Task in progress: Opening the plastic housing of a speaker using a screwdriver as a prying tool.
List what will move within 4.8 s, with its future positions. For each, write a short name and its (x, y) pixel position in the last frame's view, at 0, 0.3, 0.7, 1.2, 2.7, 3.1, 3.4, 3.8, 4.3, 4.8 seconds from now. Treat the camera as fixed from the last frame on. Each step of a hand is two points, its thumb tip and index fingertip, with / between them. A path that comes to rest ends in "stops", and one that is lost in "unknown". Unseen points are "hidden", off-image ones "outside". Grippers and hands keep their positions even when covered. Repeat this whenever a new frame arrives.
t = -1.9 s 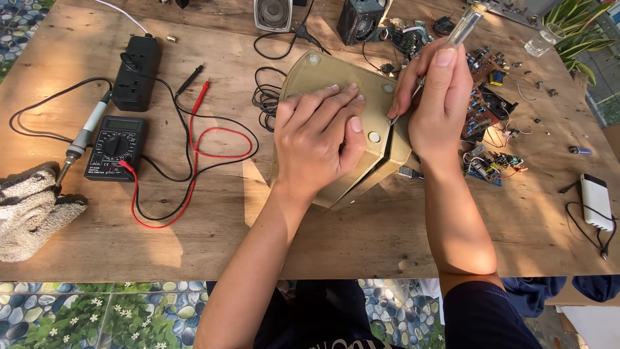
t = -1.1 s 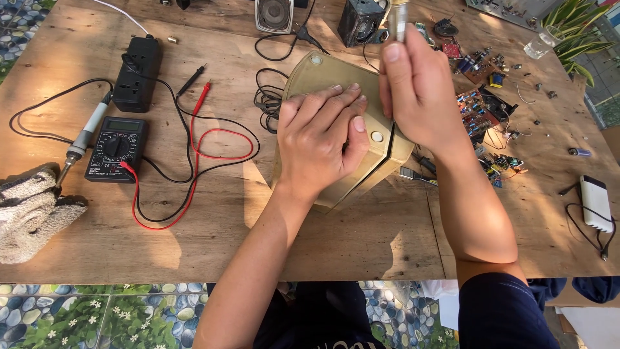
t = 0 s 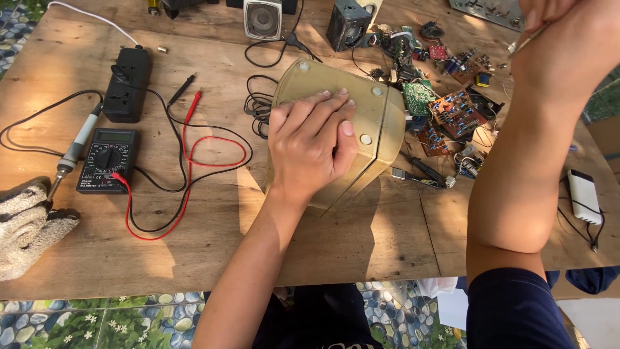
beige plastic speaker housing: (339, 131) (340, 134) (359, 132) (355, 142) (340, 124) (353, 112) (351, 100) (350, 97) (348, 116) (341, 151)
clear-handled screwdriver: (521, 41) (534, 45) (441, 132) (378, 191) (378, 191) hidden hidden hidden hidden hidden
left hand: (348, 122)/(353, 111) (349, 121)/(354, 109) (356, 123)/(362, 109) (412, 56)/(379, 80) (378, 66)/(358, 91) (383, 73)/(368, 86) (378, 75)/(363, 88) (379, 76)/(363, 87) (382, 78)/(362, 93) (407, 86)/(356, 120)
right hand: outside (527, 51)/(494, 50) (362, 179)/(365, 174) (378, 172)/(412, 79) (376, 170)/(394, 71) (373, 170)/(398, 81) (374, 168)/(398, 81) (379, 169)/(400, 82) (367, 175)/(409, 76) (328, 215)/(339, 149)

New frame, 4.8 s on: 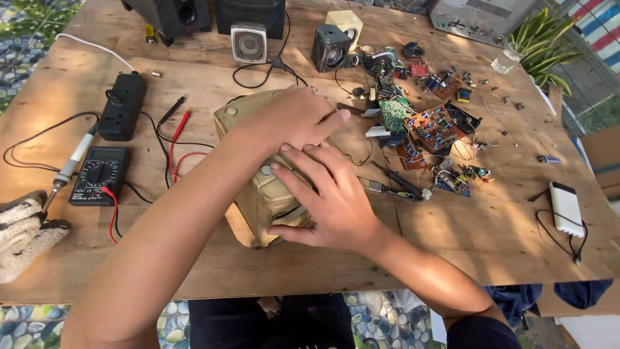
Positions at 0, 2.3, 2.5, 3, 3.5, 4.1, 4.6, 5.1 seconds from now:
beige plastic speaker housing: (273, 167) (270, 117) (279, 128) (305, 149) (287, 146) (283, 134) (289, 138) (279, 133)
clear-handled screwdriver: hidden hidden hidden (348, 189) (358, 157) (338, 52) (330, 77) (299, 79)
left hand: (349, 108)/(306, 138) (340, 130)/(323, 155) (343, 121)/(320, 150) (347, 95)/(332, 110) (316, 193)/(287, 156) (323, 191)/(293, 179) (324, 195)/(298, 187) (314, 184)/(288, 176)

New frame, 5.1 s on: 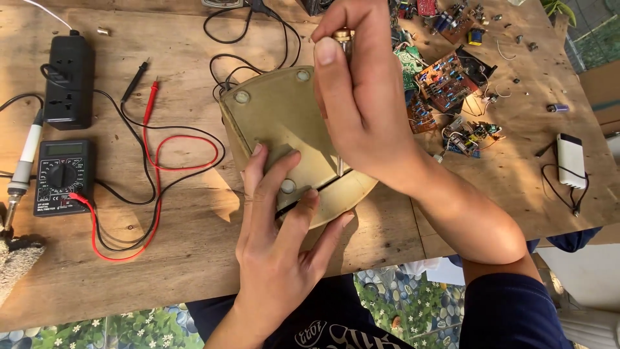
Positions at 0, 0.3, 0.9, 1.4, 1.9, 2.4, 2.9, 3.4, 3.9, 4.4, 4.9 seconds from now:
beige plastic speaker housing: (295, 147) (292, 144) (299, 147) (297, 161) (300, 165) (296, 154) (294, 154) (295, 163) (302, 163) (317, 170) (322, 183)
clear-handled screwdriver: (342, 97) (314, 119) (412, 165) (393, 178) (376, 123) (372, 111) (403, 113) (398, 119) (405, 121) hidden hidden
left hand: (348, 213)/(314, 206) (345, 216)/(311, 202) (344, 216)/(310, 200) (356, 230)/(315, 213) (352, 222)/(311, 212) (352, 217)/(314, 203) (346, 220)/(312, 210) (353, 231)/(313, 213) (365, 217)/(336, 186) (367, 204)/(347, 214) (369, 204)/(347, 208)
right hand: (326, 43)/(320, 40) (273, 49)/(270, 64) (480, 146)/(459, 134) (454, 121)/(440, 127) (359, 72)/(368, 71) (356, 90)/(344, 109) (395, 93)/(377, 112) (384, 97)/(366, 109) (397, 105)/(378, 131) (365, 112)/(384, 151) (373, 123)/(391, 151)

